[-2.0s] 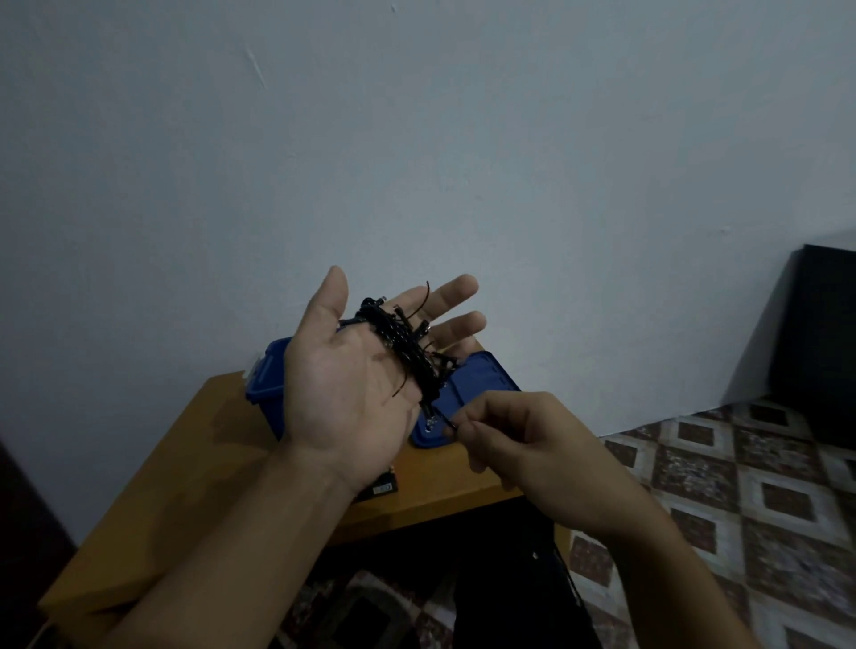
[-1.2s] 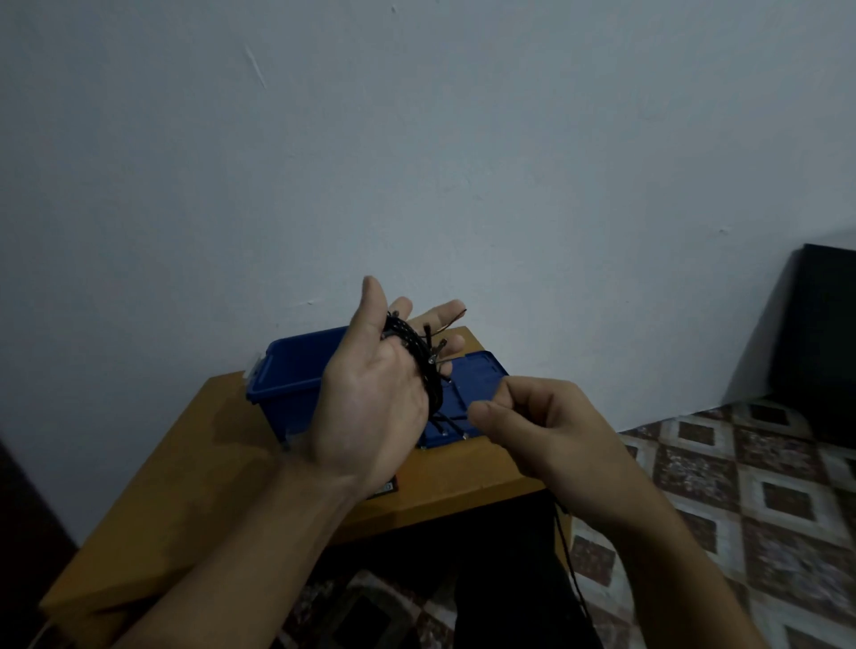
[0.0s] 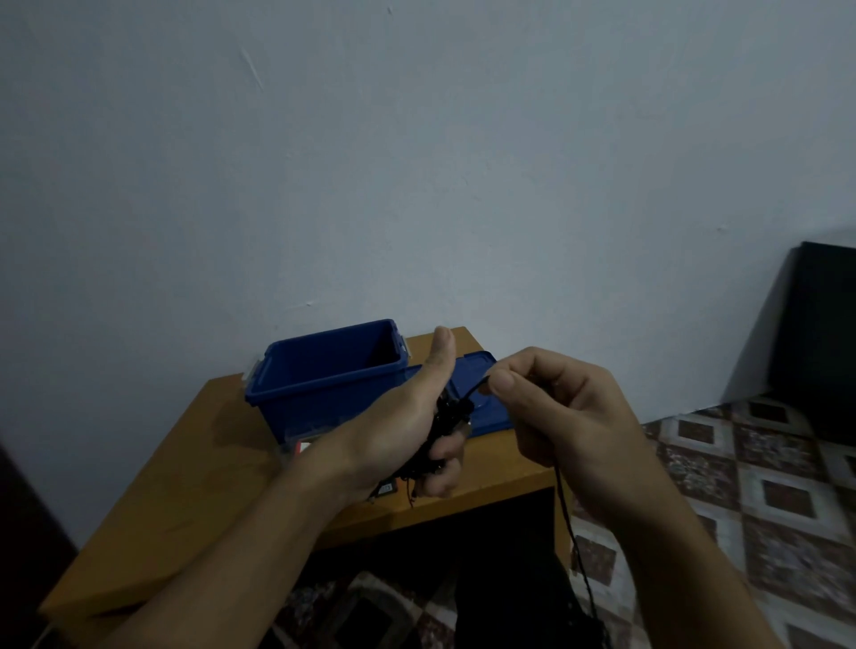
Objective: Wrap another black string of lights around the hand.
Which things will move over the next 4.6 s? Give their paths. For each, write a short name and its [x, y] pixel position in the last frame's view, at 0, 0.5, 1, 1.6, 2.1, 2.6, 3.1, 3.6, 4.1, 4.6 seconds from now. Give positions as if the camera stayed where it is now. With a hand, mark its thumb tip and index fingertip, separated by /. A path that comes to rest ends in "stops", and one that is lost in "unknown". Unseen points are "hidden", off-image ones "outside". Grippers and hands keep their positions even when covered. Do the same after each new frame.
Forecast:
black string of lights: [439, 428] [434, 413] [432, 383] [433, 358] [422, 343] [419, 366] [452, 413] [435, 436] [417, 398] [427, 376]
left hand: [447, 337]/[470, 440] [416, 299]/[454, 426] [383, 278]/[462, 374] [356, 264]/[480, 293] [346, 260]/[440, 279] [392, 290]/[402, 293] [456, 346]/[518, 442] [456, 336]/[434, 475] [406, 305]/[414, 439] [363, 280]/[489, 339]
right hand: [499, 374]/[487, 397] [493, 374]/[486, 386] [480, 394]/[470, 408] [464, 417]/[452, 394] [463, 424]/[457, 442] [467, 407]/[500, 443] [495, 380]/[502, 405] [485, 387]/[483, 403] [473, 403]/[464, 427] [462, 424]/[455, 409]

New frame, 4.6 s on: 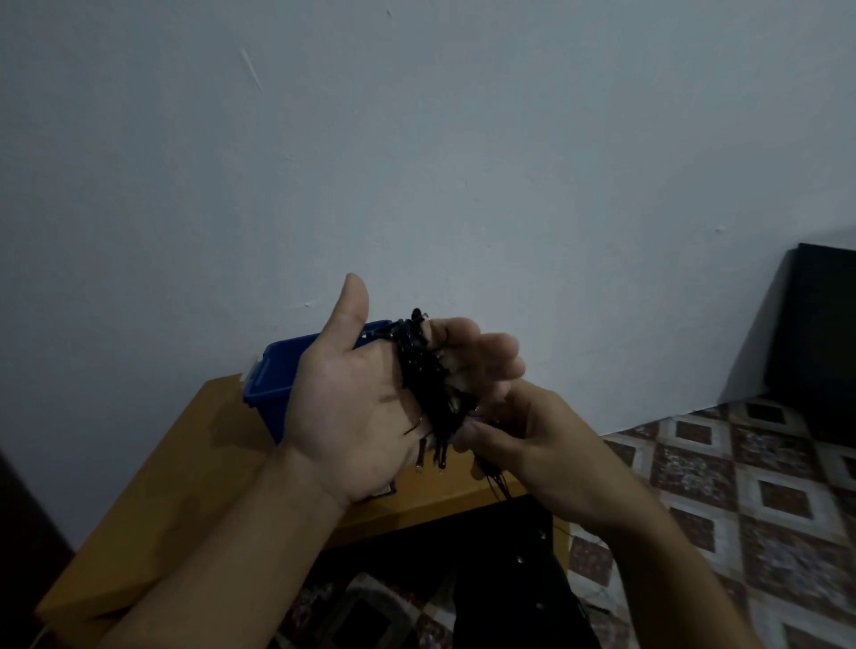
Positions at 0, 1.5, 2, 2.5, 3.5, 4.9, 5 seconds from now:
black string of lights: [427, 377] [391, 362] [405, 378] [438, 450] [418, 416] [415, 351] [412, 346]
left hand: [363, 281]/[489, 340] [419, 307]/[410, 286] [446, 335]/[494, 379] [464, 350]/[465, 477] [442, 360]/[404, 444] [358, 270]/[461, 292] [354, 266]/[458, 285]
right hand: [461, 425]/[454, 410] [460, 411]/[509, 461] [477, 386]/[513, 441] [483, 389]/[479, 419] [482, 399]/[467, 407] [473, 417]/[456, 400] [470, 423]/[457, 433]

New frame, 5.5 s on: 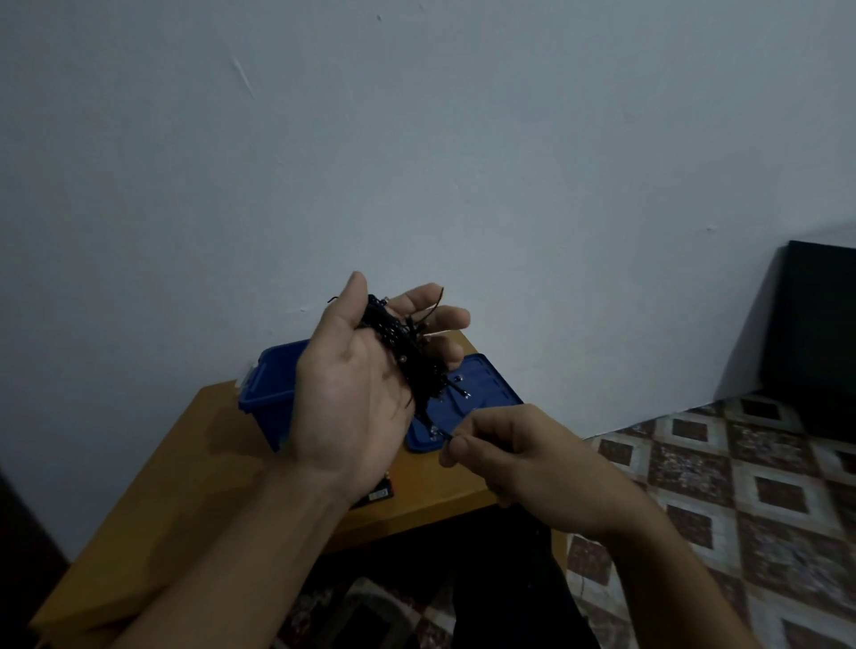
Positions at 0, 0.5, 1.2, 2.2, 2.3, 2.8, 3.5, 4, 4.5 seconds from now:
black string of lights: [408, 352] [395, 360] [428, 463] [425, 430] [427, 431] [421, 431] [423, 439] stops
left hand: [361, 279]/[446, 294] [444, 322]/[484, 366] [471, 373]/[448, 486] [417, 322]/[383, 440] [424, 323]/[391, 435] [447, 365]/[401, 440] [458, 377]/[416, 447] [455, 381]/[431, 458] [462, 383]/[433, 453]
right hand: [454, 436]/[444, 463] [458, 420]/[464, 456] [483, 417]/[476, 415] [462, 404]/[447, 406] [472, 407]/[445, 404] [476, 396]/[441, 390] [471, 435]/[417, 400] [457, 400]/[426, 402] [475, 367]/[428, 425]

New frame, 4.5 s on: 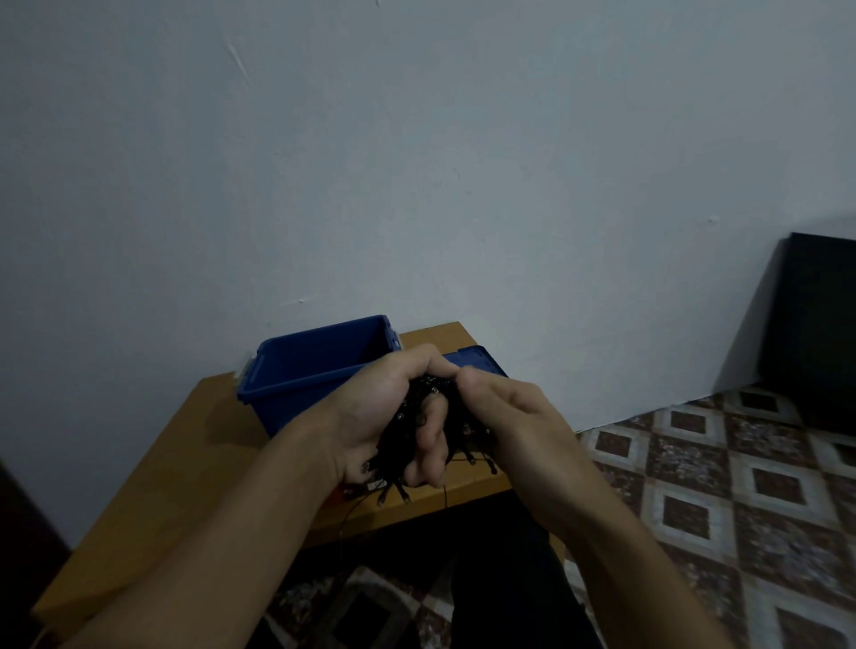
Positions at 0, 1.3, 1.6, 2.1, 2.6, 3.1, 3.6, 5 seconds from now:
black string of lights: [421, 432] [430, 431] [436, 432] [437, 431] [438, 428] [433, 430] [443, 428] [337, 407]
left hand: [460, 372]/[430, 442] [468, 366]/[439, 423] [470, 368]/[446, 420] [466, 357]/[448, 422] [472, 352]/[444, 417] [476, 357]/[439, 414] [477, 346]/[452, 409] [340, 362]/[342, 387]
right hand: [473, 355]/[426, 414] [456, 378]/[441, 409] [458, 377]/[443, 408] [458, 378]/[442, 407] [463, 369]/[444, 403] [458, 371]/[438, 407] [464, 365]/[442, 408] [342, 380]/[350, 396]

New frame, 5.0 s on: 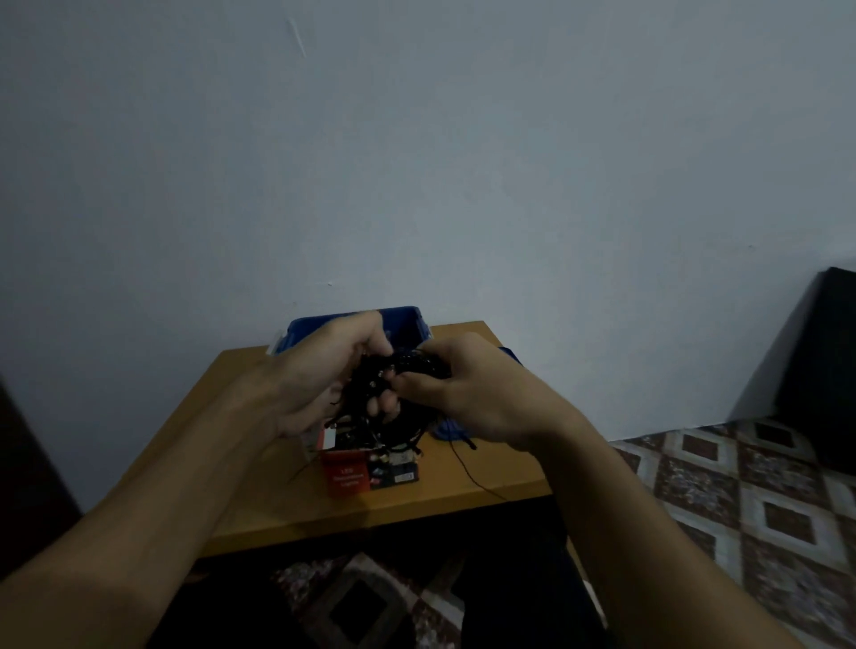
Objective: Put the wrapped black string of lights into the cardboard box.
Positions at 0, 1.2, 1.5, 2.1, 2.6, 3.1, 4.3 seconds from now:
black string of lights: [391, 397] [372, 420] [371, 429] [366, 429] stops
left hand: [400, 352]/[398, 378] [361, 412]/[367, 420] [365, 425]/[368, 411] [359, 426]/[365, 441] [319, 425]/[323, 413] [319, 426]/[327, 426] [367, 433]/[371, 457]
right hand: [397, 371]/[401, 388] [382, 417]/[387, 416] [382, 432]/[381, 428] [377, 421]/[374, 427] [409, 407]/[407, 398] [403, 398]/[400, 400] [370, 441]/[366, 446]

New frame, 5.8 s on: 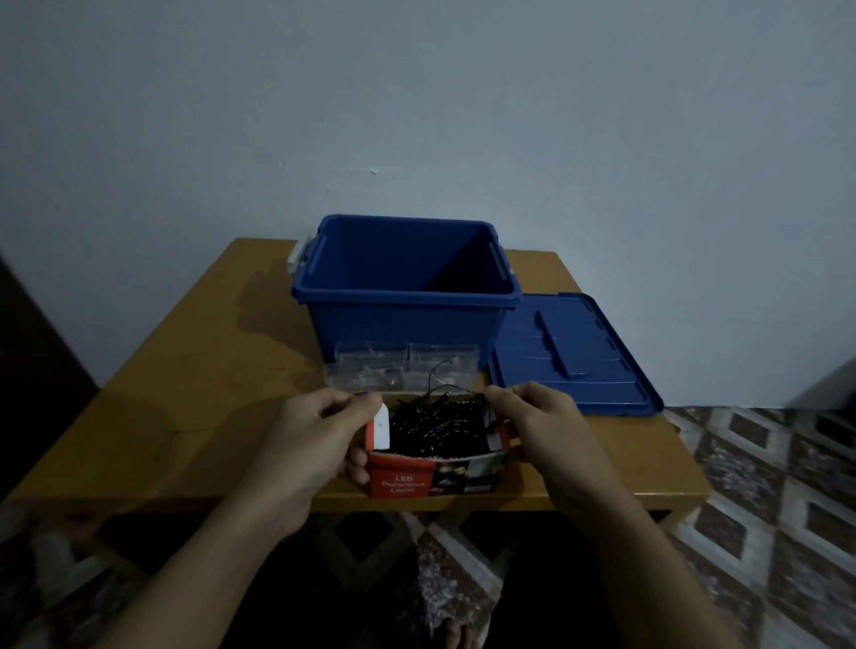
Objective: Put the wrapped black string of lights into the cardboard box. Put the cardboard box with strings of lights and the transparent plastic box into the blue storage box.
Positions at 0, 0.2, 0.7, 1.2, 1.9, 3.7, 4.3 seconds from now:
black string of lights: [436, 427] [445, 442] [461, 455] hidden hidden hidden hidden
red and black cardboard LED lights box: [436, 450] [445, 465] [460, 474] [439, 435] [436, 434] [397, 274] [397, 257]
left hand: [381, 391]/[380, 414] [387, 407]/[393, 418] [399, 411]/[410, 418] [381, 389]/[395, 375] [388, 408]/[390, 382] [379, 232]/[368, 238] [361, 265]/[370, 257]
right hand: [485, 380]/[489, 415] [495, 397]/[492, 425] [513, 409]/[514, 429] [521, 408]/[488, 390] [492, 414]/[498, 403] [442, 255]/[432, 259] [517, 275]/[500, 263]

